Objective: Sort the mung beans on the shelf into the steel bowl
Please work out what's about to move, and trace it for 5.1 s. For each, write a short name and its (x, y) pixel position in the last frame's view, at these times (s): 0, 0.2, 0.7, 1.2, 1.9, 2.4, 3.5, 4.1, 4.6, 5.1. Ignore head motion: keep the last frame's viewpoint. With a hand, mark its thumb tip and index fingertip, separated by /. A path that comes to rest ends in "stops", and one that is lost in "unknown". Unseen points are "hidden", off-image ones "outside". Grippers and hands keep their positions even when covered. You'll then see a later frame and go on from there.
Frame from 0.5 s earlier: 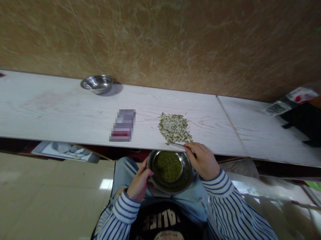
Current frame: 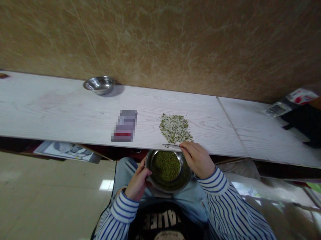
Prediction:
clear plastic scraper: (173, 147) (173, 152) (188, 147) (194, 145) (176, 136) (181, 131) (179, 138) (191, 146) (187, 144) (188, 144)
right hand: (182, 149)/(178, 147) (183, 154)/(179, 152) (199, 153)/(198, 149) (199, 150)/(200, 146) (183, 139)/(182, 136) (188, 134)/(188, 132) (186, 143)/(184, 142) (198, 151)/(197, 150) (197, 146)/(195, 145) (196, 146)/(195, 145)

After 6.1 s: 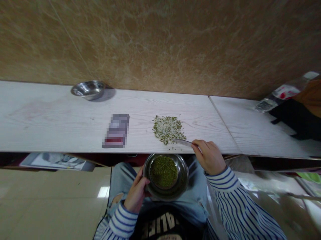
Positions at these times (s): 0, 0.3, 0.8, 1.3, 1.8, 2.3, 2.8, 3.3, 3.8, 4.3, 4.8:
steel bowl of mung beans: (166, 177) (166, 177) (166, 176) (166, 176) (166, 177) (165, 176) (165, 176) (164, 176) (163, 175) (167, 174) (172, 173)
clear plastic scraper: (184, 143) (184, 144) (181, 146) (182, 147) (180, 146) (178, 145) (177, 145) (174, 145) (171, 145) (173, 145) (174, 147)
left hand: (149, 181)/(146, 164) (149, 181)/(146, 164) (149, 182)/(146, 165) (149, 181)/(147, 165) (149, 181)/(147, 164) (149, 181)/(146, 164) (149, 181)/(146, 164) (147, 181)/(145, 164) (146, 180)/(143, 163) (150, 178)/(146, 160) (157, 176)/(154, 158)
right hand: (192, 146)/(191, 144) (191, 147)/(191, 145) (189, 148)/(188, 147) (191, 151)/(190, 149) (188, 150)/(187, 148) (186, 148)/(185, 146) (185, 149)/(184, 146) (182, 147)/(181, 145) (179, 147)/(178, 145) (181, 147)/(180, 145) (181, 151)/(180, 150)

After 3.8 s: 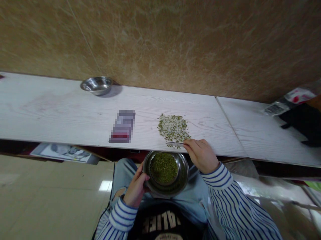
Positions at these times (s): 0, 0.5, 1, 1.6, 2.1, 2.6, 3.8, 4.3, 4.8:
steel bowl of mung beans: (166, 173) (171, 173) (176, 172) (169, 173) (157, 171) (165, 182) (163, 180) (170, 170) (167, 170)
clear plastic scraper: (176, 144) (178, 144) (179, 146) (176, 148) (164, 146) (175, 155) (211, 148) (207, 125) (194, 110)
left hand: (150, 177)/(146, 159) (154, 175)/(150, 157) (160, 173)/(158, 156) (151, 175)/(149, 158) (139, 176)/(136, 159) (144, 187)/(142, 167) (146, 183)/(146, 167) (154, 164)/(153, 153) (152, 167)/(148, 156)
right hand: (185, 146)/(183, 144) (187, 147)/(185, 145) (186, 151)/(185, 149) (186, 152)/(185, 151) (172, 149)/(172, 148) (185, 160)/(184, 157) (218, 158)/(217, 148) (211, 131)/(211, 127) (200, 111)/(197, 109)

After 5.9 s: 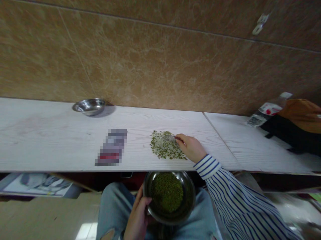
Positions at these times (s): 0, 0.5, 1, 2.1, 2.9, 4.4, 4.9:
clear plastic scraper: (171, 139) (167, 143) (166, 147) (164, 153) (163, 154) (169, 161) (175, 163)
right hand: (177, 140)/(174, 138) (175, 144)/(172, 142) (174, 148)/(170, 145) (174, 154)/(170, 150) (172, 155)/(168, 151) (180, 163)/(176, 159) (186, 166)/(181, 161)

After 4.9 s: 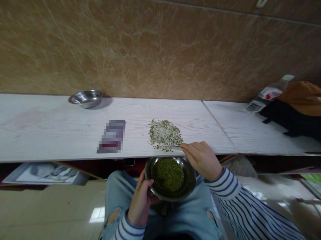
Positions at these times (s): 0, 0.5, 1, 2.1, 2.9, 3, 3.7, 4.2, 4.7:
clear plastic scraper: (173, 148) (176, 150) (176, 151) (171, 149) (166, 153) (165, 156) (170, 144) (170, 138) (172, 143)
left hand: (152, 178)/(148, 165) (152, 178)/(149, 165) (151, 179)/(147, 165) (146, 180)/(142, 166) (150, 179)/(147, 165) (151, 180)/(148, 165) (145, 180)/(142, 165) (147, 178)/(144, 165) (148, 179)/(145, 166)
right hand: (184, 151)/(179, 147) (186, 152)/(181, 148) (187, 153)/(182, 149) (180, 152)/(176, 148) (176, 155)/(171, 152) (176, 158)/(171, 154) (178, 147)/(175, 142) (179, 140)/(177, 136) (181, 145)/(177, 140)

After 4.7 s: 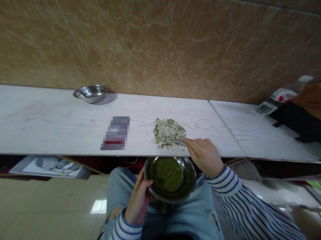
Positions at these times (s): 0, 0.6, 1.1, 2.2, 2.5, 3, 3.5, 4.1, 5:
clear plastic scraper: (178, 143) (175, 146) (178, 149) (177, 149) (175, 149) (173, 150) (172, 150) (172, 148) (169, 149)
left hand: (152, 179)/(148, 165) (152, 178)/(148, 163) (153, 179)/(150, 164) (152, 178)/(149, 165) (151, 179)/(148, 164) (150, 178)/(146, 163) (147, 179)/(144, 163) stops
right hand: (187, 146)/(183, 141) (185, 148)/(180, 144) (189, 152)/(184, 147) (188, 152)/(183, 147) (185, 152)/(180, 147) (183, 153)/(179, 149) (182, 153)/(178, 148) (181, 151)/(177, 146) (179, 151)/(175, 147)

